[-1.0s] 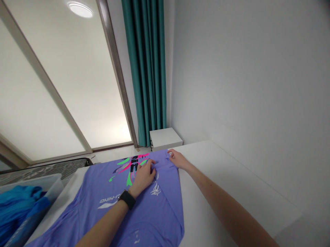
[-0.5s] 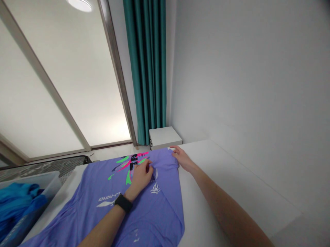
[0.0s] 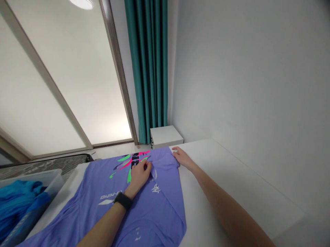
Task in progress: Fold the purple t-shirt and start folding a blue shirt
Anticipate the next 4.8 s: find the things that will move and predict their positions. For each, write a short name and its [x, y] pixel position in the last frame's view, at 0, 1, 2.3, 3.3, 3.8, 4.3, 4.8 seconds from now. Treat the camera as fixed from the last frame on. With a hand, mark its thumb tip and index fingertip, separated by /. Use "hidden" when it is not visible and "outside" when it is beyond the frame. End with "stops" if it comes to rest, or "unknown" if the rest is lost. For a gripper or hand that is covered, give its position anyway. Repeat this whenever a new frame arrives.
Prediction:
left hand: [150, 163]/[149, 168] [149, 165]/[150, 161] [169, 162]/[174, 161] [172, 158]/[171, 160] [169, 157]/[169, 155] [180, 199]/[180, 178] [158, 175]/[158, 172]
right hand: [173, 154]/[171, 151] [182, 158]/[178, 157] [160, 232]/[155, 200] [176, 163]/[172, 159] [176, 166]/[174, 163] [179, 165]/[176, 161] [181, 164]/[178, 160]

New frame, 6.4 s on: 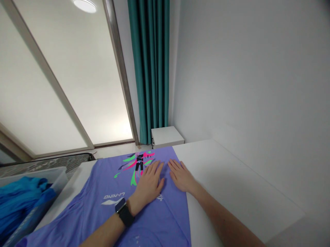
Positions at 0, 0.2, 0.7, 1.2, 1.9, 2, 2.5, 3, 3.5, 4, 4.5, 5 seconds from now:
purple t-shirt: [136, 191] [136, 190] [136, 191] [137, 191] [136, 193] [136, 192] [137, 192] [136, 191] [139, 192] [146, 189] [147, 194] [144, 193]
left hand: [162, 178]/[164, 164] [169, 187]/[170, 171] [178, 199]/[175, 177] [162, 197]/[163, 177] [161, 202]/[160, 181] [160, 202]/[161, 181] [160, 202]/[160, 181] [161, 203]/[161, 181] [123, 206]/[128, 185] [129, 205]/[131, 186] [128, 215]/[131, 194] [122, 218]/[127, 196]
right hand: [170, 171]/[167, 163] [182, 160]/[177, 154] [176, 170]/[172, 162] [176, 166]/[175, 159] [164, 188]/[165, 171] [164, 208]/[163, 184] [169, 186]/[169, 172] [162, 175]/[168, 161] [157, 181]/[161, 167] [161, 187]/[164, 171] [163, 189]/[166, 173] [121, 188]/[119, 178]

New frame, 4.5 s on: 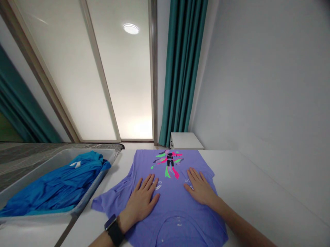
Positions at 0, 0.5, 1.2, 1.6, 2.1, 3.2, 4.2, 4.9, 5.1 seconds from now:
left hand: [158, 195]/[160, 180] [154, 196]/[157, 180] [115, 193]/[129, 181] [102, 201]/[114, 196] [119, 175]/[121, 177] [129, 182]/[129, 185] [133, 166]/[134, 164] [128, 175]/[132, 170] [129, 174]/[133, 171]
right hand: [185, 184]/[188, 172] [153, 173]/[150, 166] [155, 177]/[151, 172] [154, 177]/[151, 173] [154, 178]/[149, 175] [129, 184]/[129, 176] [147, 193]/[145, 195] [144, 176]/[141, 168] [141, 182]/[137, 168]

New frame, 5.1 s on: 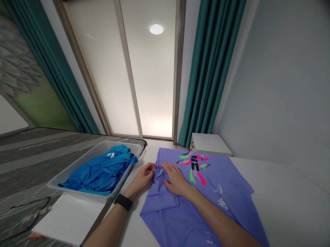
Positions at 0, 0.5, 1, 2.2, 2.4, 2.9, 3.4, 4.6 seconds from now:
left hand: [154, 171]/[158, 168] [156, 171]/[159, 170] [156, 171]/[156, 173] [149, 169]/[146, 177] [149, 170]/[146, 177] [152, 173]/[150, 177] [147, 216]/[158, 205] [156, 172]/[157, 167]
right hand: [165, 181]/[161, 166] [168, 175]/[165, 168] [165, 171]/[164, 164] [166, 176]/[165, 164] [171, 174]/[164, 162] [175, 178]/[169, 167] [177, 177]/[168, 166] [179, 201]/[170, 195]

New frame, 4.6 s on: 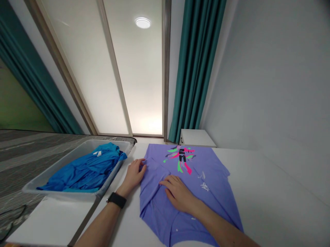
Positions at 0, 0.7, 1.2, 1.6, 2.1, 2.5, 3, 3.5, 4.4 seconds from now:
left hand: [146, 166]/[146, 162] [143, 165]/[145, 161] [145, 166]/[145, 162] [145, 165]/[144, 164] [147, 160]/[146, 163] [145, 162]/[146, 160] [156, 207]/[158, 192] [149, 226]/[161, 204] [142, 166]/[144, 162]
right hand: [167, 190]/[159, 185] [169, 170]/[169, 170] [168, 168]/[168, 170] [168, 172]/[169, 172] [170, 169]/[168, 168] [170, 165]/[166, 159] [169, 167]/[166, 161] [170, 167]/[166, 160] unknown

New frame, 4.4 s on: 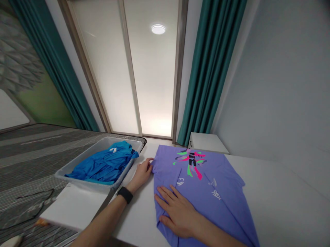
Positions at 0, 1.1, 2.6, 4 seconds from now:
left hand: [152, 165]/[154, 162] [153, 163]/[153, 158] [152, 223]/[161, 217] [161, 212]/[167, 189]

